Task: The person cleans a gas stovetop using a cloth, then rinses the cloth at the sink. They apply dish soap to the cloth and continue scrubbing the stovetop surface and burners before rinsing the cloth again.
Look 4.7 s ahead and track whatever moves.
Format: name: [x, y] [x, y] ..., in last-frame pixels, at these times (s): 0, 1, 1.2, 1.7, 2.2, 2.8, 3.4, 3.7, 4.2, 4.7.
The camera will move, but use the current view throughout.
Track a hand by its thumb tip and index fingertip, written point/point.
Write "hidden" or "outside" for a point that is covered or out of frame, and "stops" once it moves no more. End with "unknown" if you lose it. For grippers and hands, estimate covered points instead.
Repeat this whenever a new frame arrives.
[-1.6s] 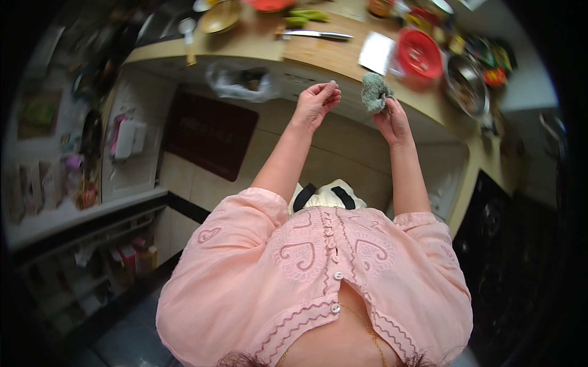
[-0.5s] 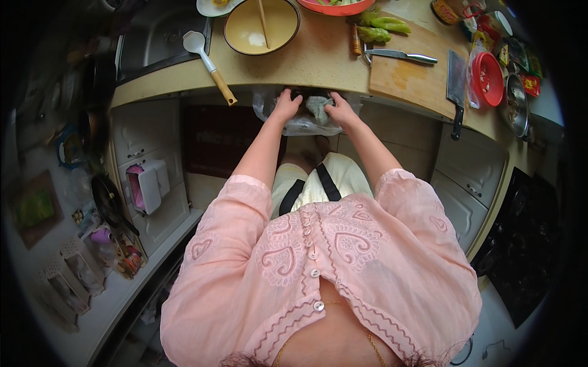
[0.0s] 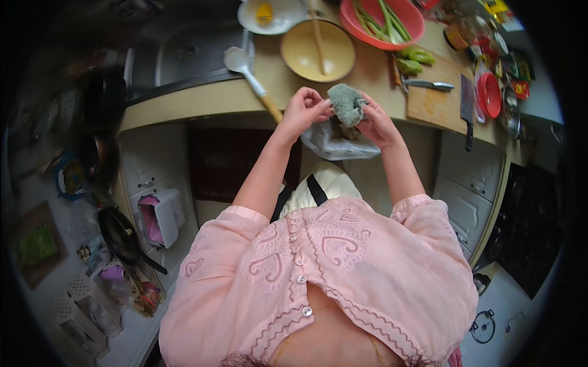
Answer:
gray-green cleaning cloth: [345, 104] [192, 49] [200, 50] [217, 53] [221, 55] stops
left hand: [327, 100]/[321, 101] [175, 48]/[186, 43] [188, 46]/[194, 44] [209, 53]/[214, 45] [216, 53]/[226, 51] [224, 52]/[227, 49] [218, 56]/[226, 59] [221, 55]/[223, 54] [218, 48]/[228, 45] [218, 53]/[228, 52]
right hand: [359, 107]/[349, 90] outside outside [221, 42]/[229, 36] [212, 56]/[218, 55] [227, 52]/[235, 48] [221, 59]/[230, 59] [233, 48]/[237, 44] [227, 41]/[233, 42] [214, 58]/[223, 50]

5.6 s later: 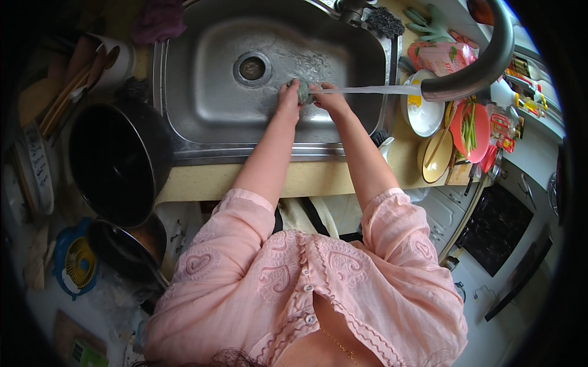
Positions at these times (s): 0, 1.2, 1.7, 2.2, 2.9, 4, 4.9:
gray-green cleaning cloth: [303, 92] [317, 86] [307, 102] [306, 89] [279, 84] [253, 80] [250, 87]
white and purple detergent pouch: outside outside outside outside outside outside [279, 55]
left hand: [294, 79]/[299, 83] [312, 86]/[313, 83] [296, 81]/[303, 89] [293, 81]/[303, 77] [265, 71]/[275, 72] [242, 72]/[252, 64] [231, 75]/[248, 75]
right hand: [309, 83]/[313, 88] [319, 83]/[325, 74] [302, 90]/[307, 98] [355, 27]/[358, 22] [277, 86]/[284, 87] outside [327, 12]/[320, 10]

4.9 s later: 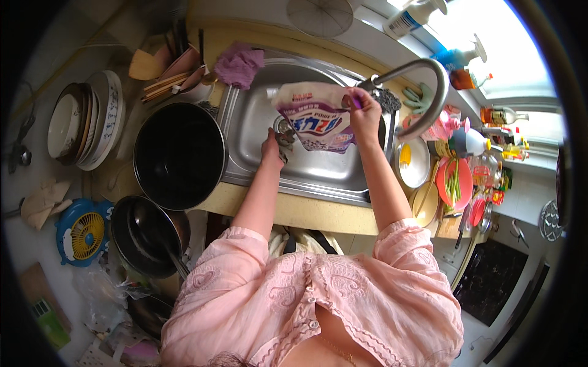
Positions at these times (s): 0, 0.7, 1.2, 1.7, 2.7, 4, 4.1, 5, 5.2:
gray-green cleaning cloth: [285, 140] [298, 138] [309, 137] [311, 138] [280, 148] [292, 139] [291, 139] [295, 136] [300, 141]
white and purple detergent pouch: [317, 117] [340, 148] [335, 148] [335, 148] [329, 145] [345, 148] stops
small white screw cap: [271, 93] [317, 123] [315, 122] [316, 123] [278, 135] [238, 192] stops
left hand: [273, 128]/[285, 131] [320, 129]/[318, 118] [313, 122]/[304, 121] [322, 123]/[312, 117] [286, 130]/[276, 132] [282, 135]/[290, 124] [277, 134]/[285, 123] [278, 128]/[291, 121] [288, 125]/[296, 121]
right hand: [349, 93]/[345, 91] [363, 158]/[360, 153] [355, 155]/[354, 154] [356, 154]/[353, 152] [348, 161]/[346, 152] [365, 143]/[365, 141] [366, 143]/[364, 141] [360, 143]/[361, 140] [360, 140]/[363, 138]

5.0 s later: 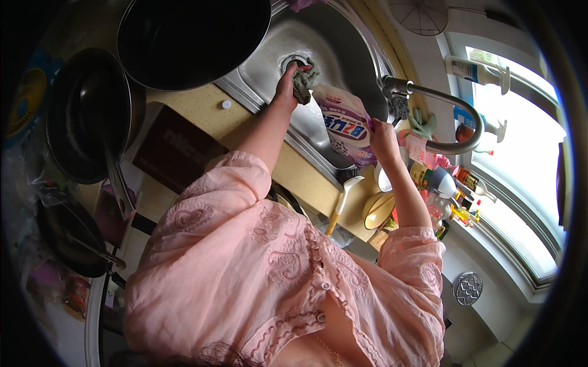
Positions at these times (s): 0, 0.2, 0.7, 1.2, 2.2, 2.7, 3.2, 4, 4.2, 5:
gray-green cleaning cloth: [304, 83] [308, 90] [301, 89] [290, 79] [299, 81] [300, 80] [302, 86] [290, 85] [283, 83] [283, 78]
white and purple detergent pouch: [345, 124] [345, 122] [330, 116] [334, 113] [344, 114] [338, 111] [339, 117] [349, 123] stops
left hand: [294, 65]/[309, 66] [308, 68]/[315, 70] [308, 75]/[303, 72] [271, 64]/[288, 61] [283, 65]/[298, 61] [285, 64]/[300, 61] [290, 68]/[307, 69] [285, 66]/[303, 72] [287, 70]/[302, 71] [284, 63]/[293, 66]
right hand: [367, 127]/[368, 124] [367, 124]/[369, 124] [347, 127]/[349, 120] [357, 126]/[355, 123] [369, 124]/[369, 122] [359, 124]/[356, 120] [361, 134]/[366, 129] [296, 79]/[301, 75] [289, 73]/[296, 70] [294, 73]/[296, 67]

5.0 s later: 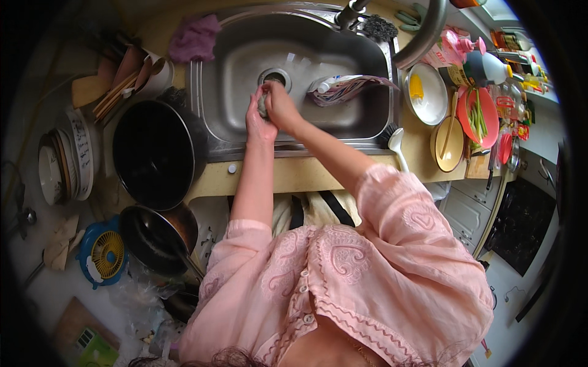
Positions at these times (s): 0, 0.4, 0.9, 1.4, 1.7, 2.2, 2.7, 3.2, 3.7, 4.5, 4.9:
gray-green cleaning cloth: [264, 105] [265, 104] [267, 103] [271, 96] [274, 92] [266, 99] [258, 111] [274, 96] [310, 101] [348, 81] hidden
small white screw cap: [231, 169] [231, 169] [231, 169] [231, 169] [231, 169] [231, 169] [231, 169] [231, 169] [231, 169] [245, 128] [319, 85]
left hand: [252, 95]/[263, 87] [244, 98]/[254, 85] [266, 98]/[279, 89] [244, 96]/[257, 84] [261, 90]/[268, 79] [251, 96]/[255, 83] [251, 95]/[259, 84] [265, 101]/[283, 96] [264, 108]/[262, 101] [241, 128]/[236, 124] [307, 83]/[303, 82]
right hand: [265, 95]/[264, 88] [251, 117]/[251, 100] [265, 93]/[266, 81] [259, 102]/[262, 88] [268, 96]/[271, 85] [274, 99]/[271, 82] [260, 116]/[261, 95] [274, 105]/[273, 91] [301, 104]/[308, 94] [341, 82]/[343, 71] [335, 76]/[334, 69]

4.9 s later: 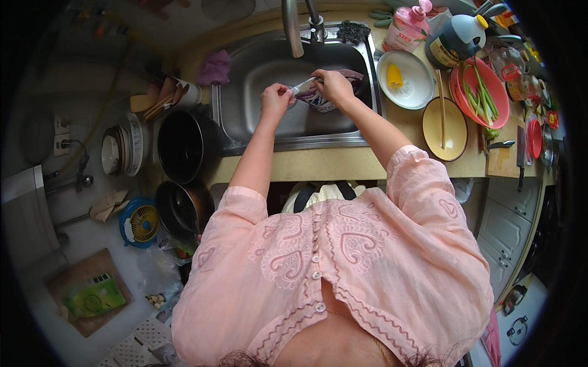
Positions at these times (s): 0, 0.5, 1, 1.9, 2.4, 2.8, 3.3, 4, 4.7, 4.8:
gray-green cleaning cloth: hidden hidden hidden hidden [330, 89] [338, 107] [317, 110] [310, 109] [277, 95] hidden
white and purple detergent pouch: [326, 92] [326, 91] [326, 91] [326, 90] [328, 90] [316, 89] [214, 49] [184, 45] stops
small white screw cap: [292, 91] [292, 90] [292, 92] [294, 90] hidden hidden hidden [143, 52] hidden hidden
left hand: [292, 92]/[290, 91] [294, 96]/[287, 98] [289, 90]/[283, 88] [299, 92]/[295, 94] [315, 89]/[311, 76] [290, 76]/[296, 72] [185, 34]/[187, 31] [212, 41]/[195, 32] [298, 86]/[306, 75] [298, 88]/[308, 78]

